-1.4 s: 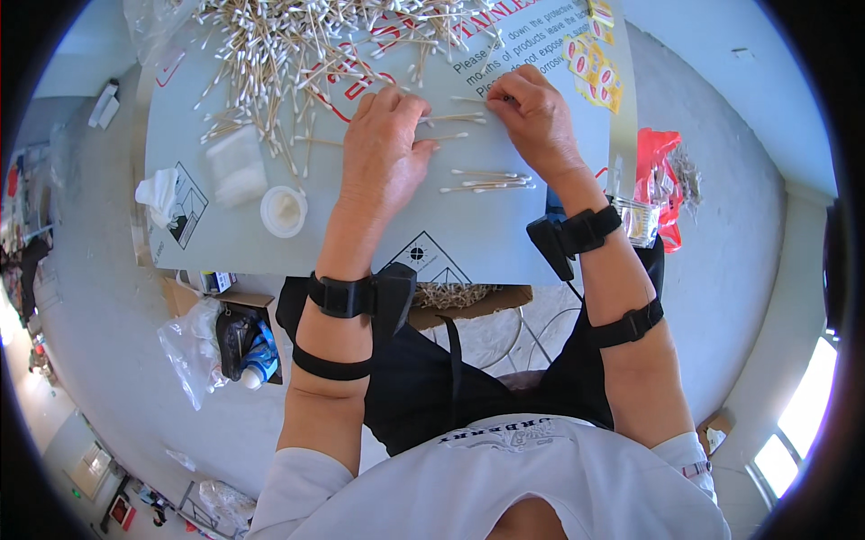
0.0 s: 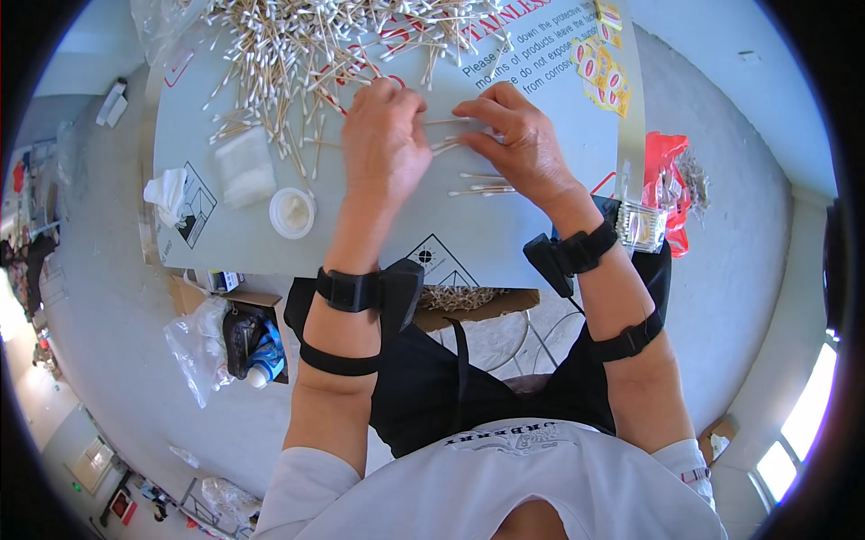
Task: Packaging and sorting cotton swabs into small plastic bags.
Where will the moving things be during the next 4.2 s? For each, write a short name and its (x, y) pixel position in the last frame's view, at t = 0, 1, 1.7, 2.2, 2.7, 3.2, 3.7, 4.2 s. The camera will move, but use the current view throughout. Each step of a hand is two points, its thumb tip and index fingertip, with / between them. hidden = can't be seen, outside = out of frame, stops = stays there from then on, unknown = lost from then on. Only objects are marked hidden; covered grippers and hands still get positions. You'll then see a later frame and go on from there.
bundle of wooden cotton swabs: (484, 184) (484, 184) (484, 184) (484, 184) (484, 184) (484, 184) (531, 194) (531, 183)
small bunch of cotton swabs: hidden hidden (441, 117) (449, 121) (441, 112) (445, 125) (501, 145) hidden
left hand: (415, 118)/(418, 111) (357, 122)/(360, 94) (404, 120)/(409, 99) (425, 127)/(425, 115) (425, 114)/(406, 70) (431, 130)/(428, 101) (485, 129)/(484, 101) (469, 159)/(485, 137)
right hand: (468, 139)/(465, 117) (455, 126)/(454, 108) (466, 122)/(469, 120) (449, 90)/(458, 90) (470, 97)/(474, 98) (464, 129)/(467, 116) (539, 141)/(528, 120) (521, 187)/(532, 163)

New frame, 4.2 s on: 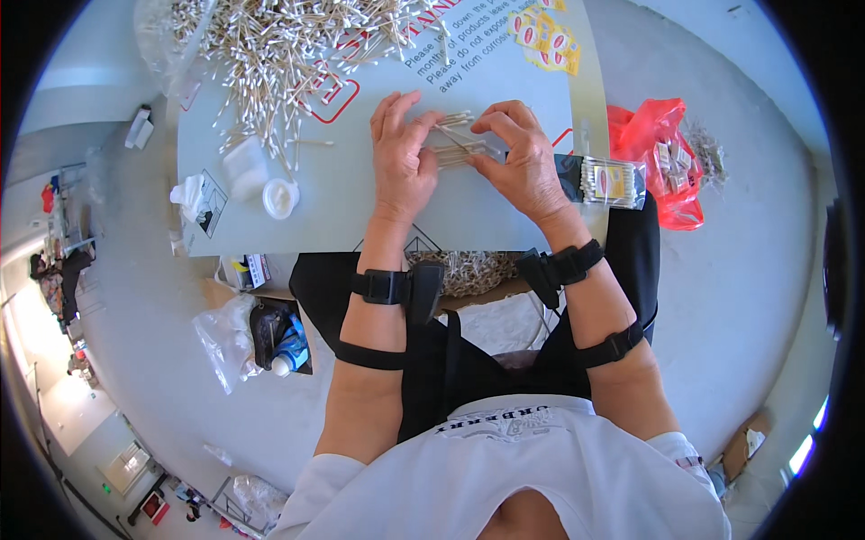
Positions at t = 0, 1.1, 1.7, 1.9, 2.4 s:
bundle of wooden cotton swabs: (454, 143) (459, 142) (493, 142) (538, 155) (548, 160)
left hand: (427, 139)/(436, 118) (428, 142)/(433, 126) (464, 121)/(459, 97) (512, 143)/(508, 114) (535, 172)/(513, 116)
right hand: (478, 157)/(482, 133) (475, 128)/(472, 125) (500, 116)/(489, 98) (555, 130)/(543, 113) (577, 144)/(563, 125)

